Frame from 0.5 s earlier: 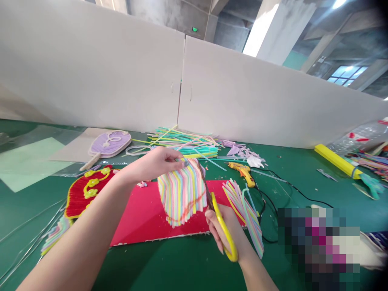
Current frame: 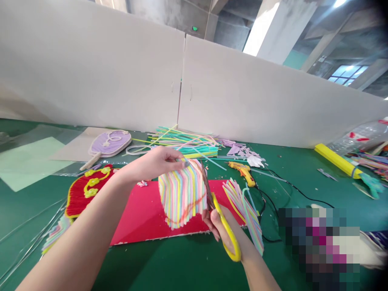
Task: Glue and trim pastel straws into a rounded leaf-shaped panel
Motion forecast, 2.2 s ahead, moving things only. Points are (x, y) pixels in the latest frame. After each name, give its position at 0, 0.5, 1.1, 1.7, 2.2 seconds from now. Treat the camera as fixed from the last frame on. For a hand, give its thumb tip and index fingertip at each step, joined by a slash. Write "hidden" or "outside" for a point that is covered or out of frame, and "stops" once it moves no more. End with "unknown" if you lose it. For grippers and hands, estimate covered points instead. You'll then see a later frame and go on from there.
left hand: (188, 164)/(171, 169) (188, 169)/(176, 175) (190, 168)/(176, 174) (189, 166)/(172, 170) (189, 170)/(177, 176)

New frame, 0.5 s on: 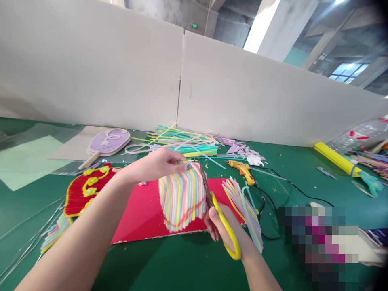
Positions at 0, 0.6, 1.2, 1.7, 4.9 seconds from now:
right hand: (208, 204)/(206, 220) (206, 205)/(212, 225) (212, 205)/(211, 223) (208, 204)/(210, 228) (205, 203)/(208, 217)

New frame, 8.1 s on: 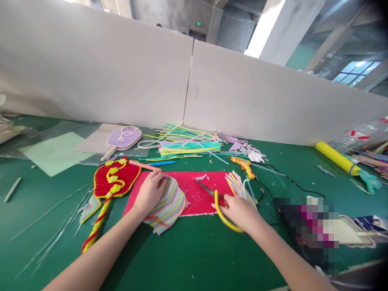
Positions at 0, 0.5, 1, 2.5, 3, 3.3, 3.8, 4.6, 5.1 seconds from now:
pastel striped panel: (166, 205) (167, 204) (160, 214) (161, 216) (160, 215) (158, 222) (170, 191) (201, 163) (199, 167)
yellow and red scissors: (218, 202) (205, 204) (205, 203) (231, 206) (240, 210) (233, 209) (222, 192) (233, 160) (228, 160)
left hand: (166, 179)/(168, 180) (162, 178)/(165, 177) (160, 180)/(159, 184) (160, 181)/(159, 183) (160, 180)/(159, 183) (157, 192)/(154, 190) (177, 171)/(172, 168) (181, 165)/(195, 168) (200, 166)/(203, 164)
right hand: (217, 203)/(225, 205) (203, 207)/(212, 208) (209, 207)/(207, 193) (231, 213)/(230, 202) (239, 217)/(239, 207) (232, 214)/(233, 202) (208, 199)/(215, 188) (220, 162)/(227, 161) (219, 158)/(224, 159)

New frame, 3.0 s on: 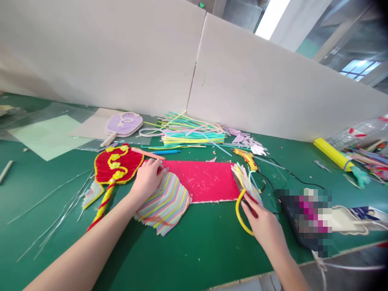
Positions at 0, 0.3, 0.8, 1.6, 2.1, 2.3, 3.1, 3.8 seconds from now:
pastel striped panel: (164, 203) (164, 209) (178, 178) (210, 151) (208, 155) (195, 139) (187, 166) (186, 173)
yellow and red scissors: (244, 199) (237, 198) (231, 180) (243, 148) (237, 149) (231, 164) (224, 179) (214, 198)
left hand: (164, 168)/(163, 172) (162, 180)/(159, 178) (185, 158)/(180, 155) (189, 152)/(202, 157) (210, 154)/(211, 153) (200, 140)/(198, 137) (194, 171)/(185, 162) (196, 175)/(189, 169)
right hand: (243, 206)/(242, 197) (238, 203)/(237, 191) (217, 187)/(222, 177) (230, 150)/(236, 150) (229, 146)/(232, 149) (229, 152)/(223, 160) unknown

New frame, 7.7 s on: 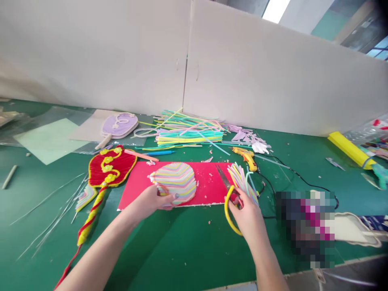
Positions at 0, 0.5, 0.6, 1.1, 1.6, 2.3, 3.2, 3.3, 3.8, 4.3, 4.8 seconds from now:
yellow and red scissors: (231, 196) (241, 190) (243, 189) (249, 191) stops
left hand: (181, 196)/(177, 189) (177, 196)/(181, 182) (182, 202)/(189, 190) (177, 211)/(186, 192) (176, 216)/(188, 197) (161, 193)/(167, 192) (171, 190)/(169, 193) (180, 194)/(175, 194) (198, 207)/(192, 216) (203, 195)/(199, 209) (174, 171)/(174, 172)
right hand: (230, 200)/(233, 189) (241, 194)/(244, 184) (243, 194)/(245, 183) (223, 193)/(221, 178) (210, 193)/(210, 172) (225, 182)/(226, 187) (207, 196)/(203, 198) (201, 198)/(198, 198) (194, 208)/(191, 200) (206, 189)/(203, 197) (205, 178)/(204, 180)

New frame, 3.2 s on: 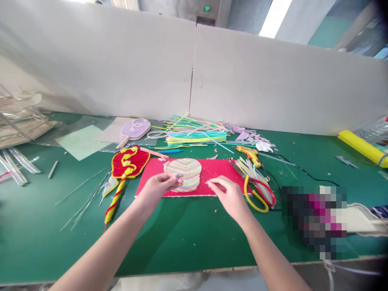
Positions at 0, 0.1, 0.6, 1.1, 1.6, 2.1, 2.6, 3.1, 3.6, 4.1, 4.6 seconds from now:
orange hot glue gun: (250, 154) (250, 154) (250, 154) (250, 154) (250, 154) (250, 154) (250, 154) (250, 154) (264, 140) (254, 143) (247, 152)
left hand: (180, 176)/(178, 180) (188, 179)/(184, 181) (204, 187)/(199, 198) (208, 181)/(204, 193) (183, 162)/(182, 164) (162, 157)/(162, 167) (162, 157)/(165, 162) (157, 157)/(161, 159) (192, 185)/(194, 189) (188, 191)/(193, 191) (191, 189)/(194, 189)
right hand: (211, 183)/(209, 186) (207, 184)/(204, 185) (200, 188)/(198, 184) (211, 174)/(208, 183) (209, 168)/(209, 170) (186, 150)/(188, 155) (228, 149)/(226, 154) (251, 155)/(255, 161) (265, 144)/(264, 150) (256, 148)/(268, 142) (257, 151)/(256, 154)

